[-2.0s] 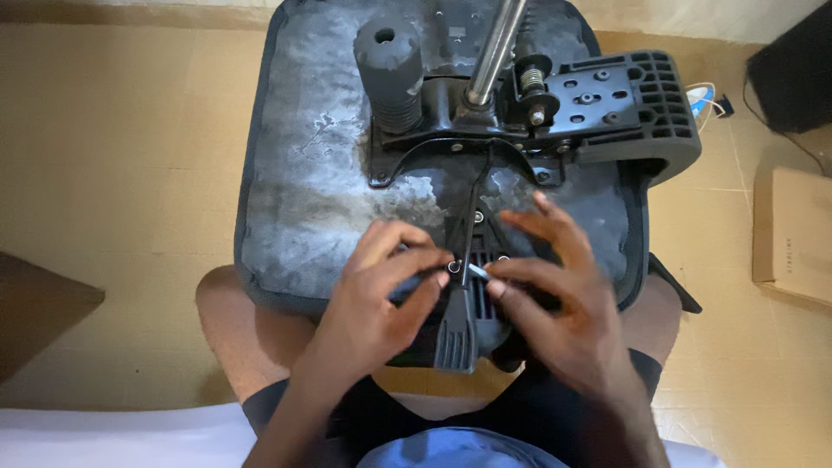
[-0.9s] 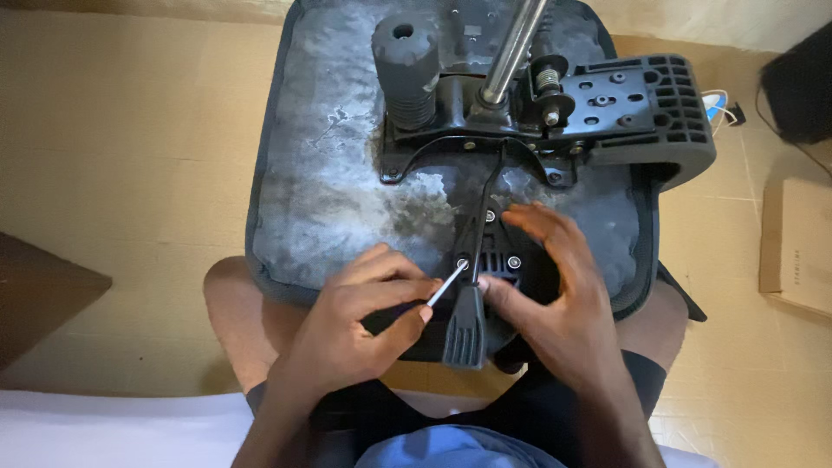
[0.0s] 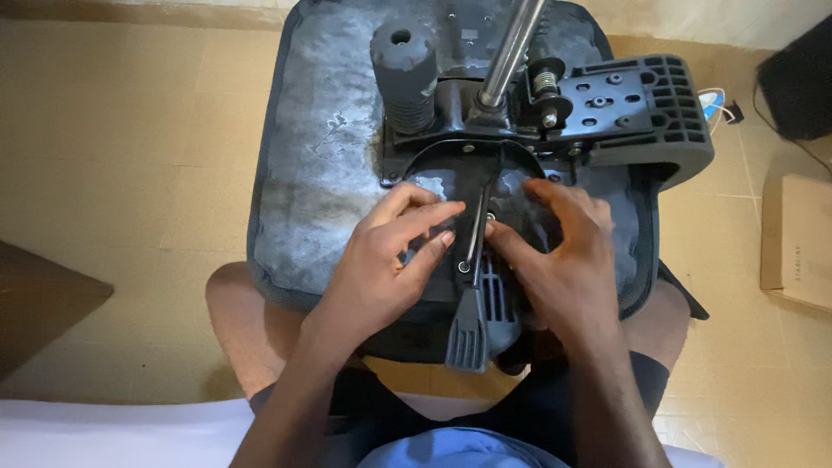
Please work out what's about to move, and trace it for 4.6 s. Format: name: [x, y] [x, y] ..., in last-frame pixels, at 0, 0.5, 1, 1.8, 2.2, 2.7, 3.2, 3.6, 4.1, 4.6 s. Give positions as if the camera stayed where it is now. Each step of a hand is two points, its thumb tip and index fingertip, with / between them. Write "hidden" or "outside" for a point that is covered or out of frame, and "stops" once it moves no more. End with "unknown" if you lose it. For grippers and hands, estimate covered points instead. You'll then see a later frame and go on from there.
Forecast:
silver hex key: [476, 231] [436, 254] [481, 312] [494, 240] [453, 232] [444, 240] [455, 287] [485, 280] [498, 243] [472, 246]
left hand: [450, 239]/[459, 205] [414, 260]/[420, 239] [446, 314]/[460, 296] [444, 249]/[452, 225] [441, 240]/[458, 203] [431, 243]/[437, 216] [441, 311]/[448, 290] [449, 298]/[461, 270] [464, 265]/[466, 252] [463, 268]/[460, 258]
right hand: [490, 230]/[527, 187] [482, 277]/[520, 210] [484, 301]/[517, 223] [506, 246]/[538, 206] [467, 239]/[511, 198] [482, 274]/[499, 228] [496, 263]/[500, 230] [491, 307]/[493, 237] [493, 257]/[502, 227] [481, 257]/[511, 217]

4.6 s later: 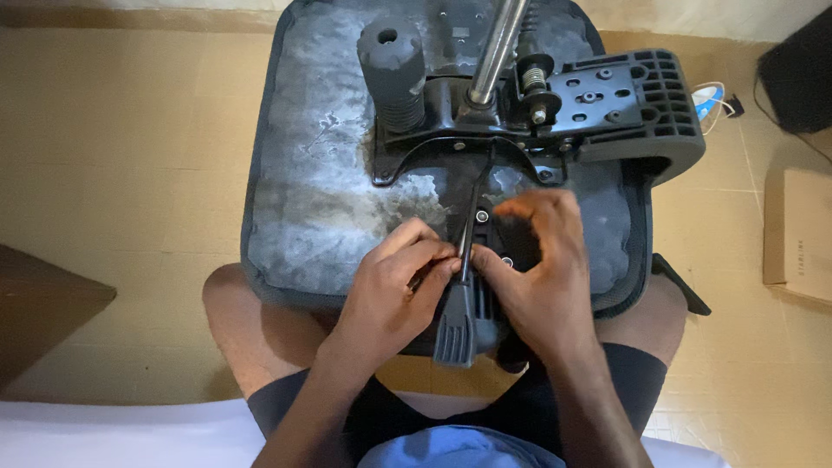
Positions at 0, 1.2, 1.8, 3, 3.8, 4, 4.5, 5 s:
silver hex key: [464, 241] [431, 274] [485, 273] [467, 223] [460, 225] [447, 238] [447, 260] [435, 293]
left hand: [455, 262]/[453, 252] [410, 293]/[411, 275] [449, 280]/[452, 259] [458, 260]/[455, 243] [473, 260]/[469, 179] [450, 258]/[442, 230] [447, 264]/[435, 264] [451, 281]/[441, 277]
right hand: [474, 251]/[503, 211] [480, 300]/[487, 237] [492, 298]/[499, 241] [487, 249]/[493, 213] [504, 256]/[470, 219] [496, 261]/[472, 228] [486, 263]/[485, 235] [486, 264]/[480, 236]

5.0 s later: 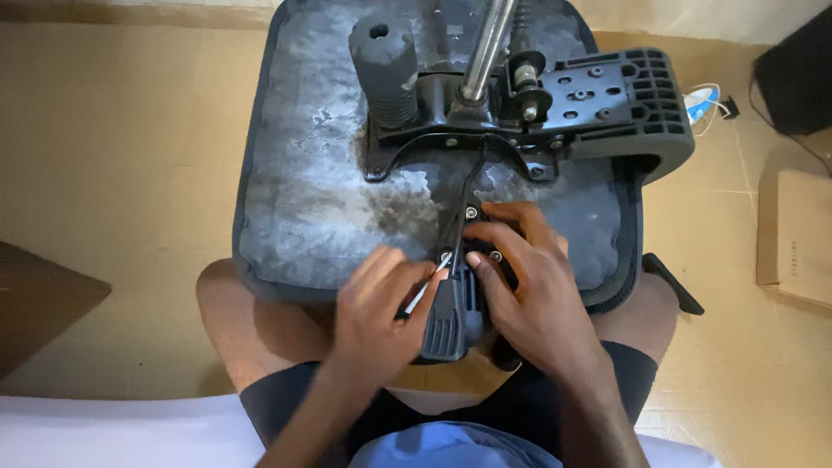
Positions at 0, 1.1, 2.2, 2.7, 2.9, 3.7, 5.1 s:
silver hex key: [425, 287] [409, 226] [462, 225] [444, 230] [445, 240] [457, 234] [461, 244]
black chair adjustment lever with paddle: [445, 319] [445, 319] [445, 319] [474, 315] [472, 317] [446, 310] [446, 310]
left hand: [441, 275]/[431, 271] [419, 249]/[427, 244] [408, 313]/[440, 322] [454, 316]/[482, 352] [460, 328]/[464, 352] [445, 254]/[444, 232] [452, 255]/[448, 242]
right hand: [475, 258]/[470, 231] [477, 258]/[484, 223] [478, 209]/[461, 200] [463, 238]/[456, 213] [460, 244]/[451, 226] [474, 244]/[463, 224] [461, 273]/[455, 225]

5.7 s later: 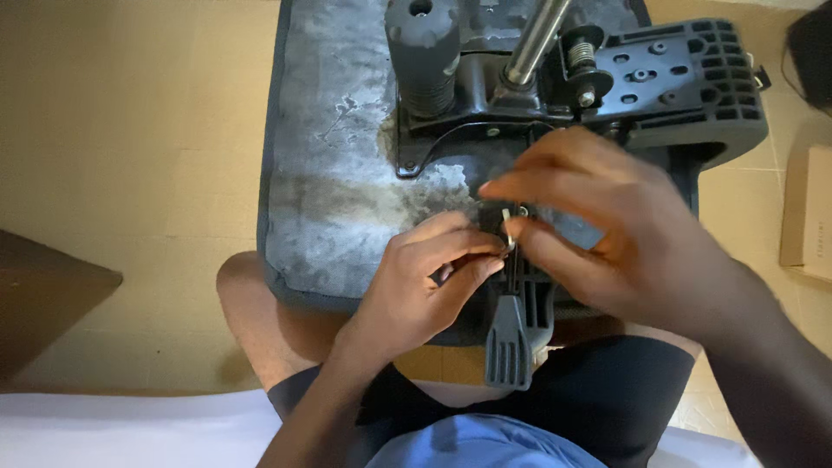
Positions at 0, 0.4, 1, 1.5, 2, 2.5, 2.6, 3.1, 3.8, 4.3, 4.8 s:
silver hex key: [507, 231] [486, 234] [504, 245] [518, 254] [512, 231] [508, 248] [517, 251] [506, 247] [504, 224] [503, 254] [504, 235]
black chair adjustment lever with paddle: [508, 342] [508, 342] [508, 342] [536, 348] [533, 349] [509, 344] stops
left hand: [498, 265]/[499, 250] [499, 264]/[491, 247] [435, 200]/[442, 184] [508, 321]/[486, 329] [515, 337]/[481, 392] [468, 319]/[456, 368] [470, 345]/[468, 347] [464, 352]/[464, 336] [474, 328]/[460, 280] [484, 329]/[466, 283] [510, 350]/[465, 282]
right hand: [524, 237]/[501, 194] [518, 256]/[495, 228] [511, 305]/[511, 269] [551, 278]/[515, 240] [518, 258]/[499, 213] [532, 308]/[513, 283] [526, 287]/[498, 247] [547, 263]/[525, 232] [512, 246]/[486, 206] [509, 277]/[497, 245] [548, 233]/[503, 214]

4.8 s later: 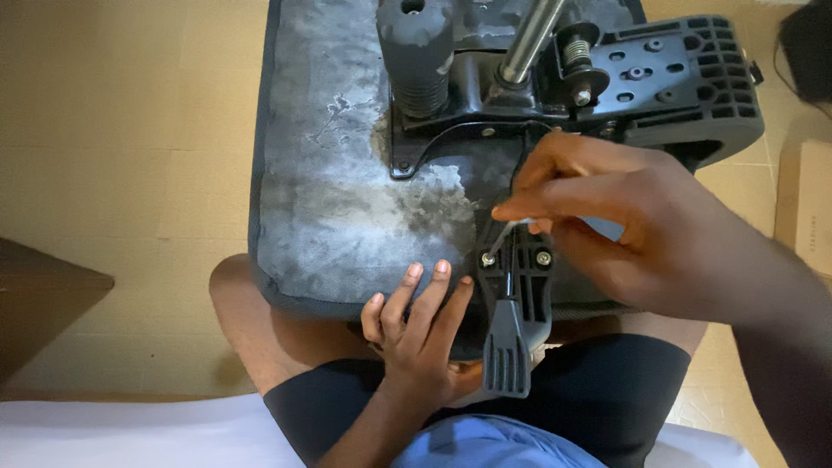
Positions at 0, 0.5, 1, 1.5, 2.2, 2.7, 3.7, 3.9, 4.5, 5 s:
silver hex key: [503, 235] [503, 208] [492, 244] [503, 254] [578, 247] [570, 248] [578, 238] [583, 234] [551, 239] [573, 258]
left hand: [509, 350]/[463, 282] [510, 348]/[465, 281] [508, 345]/[464, 278] [498, 340]/[464, 277] [516, 358]/[462, 272] [520, 357]/[469, 274] [521, 365]/[475, 278] stops
right hand: [548, 232]/[502, 214] [498, 256]/[501, 230] [508, 249]/[489, 225] [537, 257]/[503, 240] [617, 253]/[600, 224] [587, 248]/[584, 219] [595, 209]/[583, 210] [599, 219]/[575, 215] [572, 205]/[543, 236] [574, 252]/[594, 240]

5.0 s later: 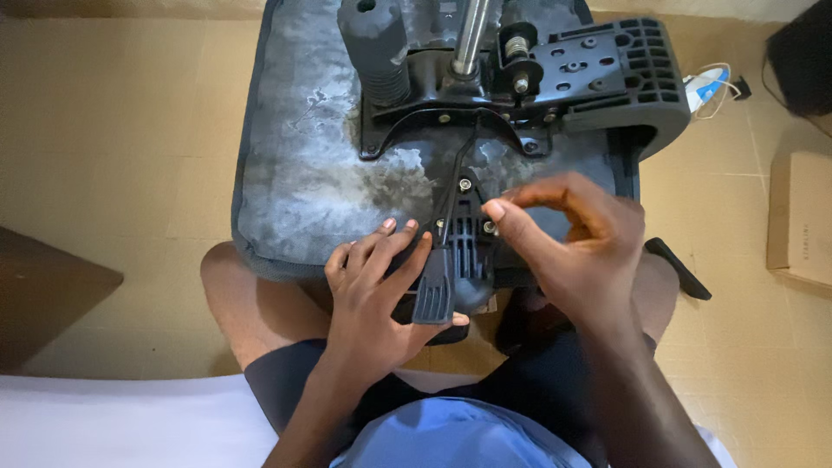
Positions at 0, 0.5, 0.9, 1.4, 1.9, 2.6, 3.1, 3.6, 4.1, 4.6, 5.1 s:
silver hex key: [494, 214] [508, 207] [508, 202] [503, 216] [514, 194] [529, 187] [505, 207] [517, 193] [521, 185] [499, 200] [510, 213]
right hand: [494, 208]/[511, 199] [531, 202]/[516, 198] [522, 173]/[521, 169] [520, 206]/[507, 203] [537, 195]/[532, 168] [521, 193]/[542, 157] [520, 198]/[507, 199] [546, 195]/[532, 177] [517, 187]/[533, 185] [513, 206]/[504, 194] [516, 195]/[540, 188]

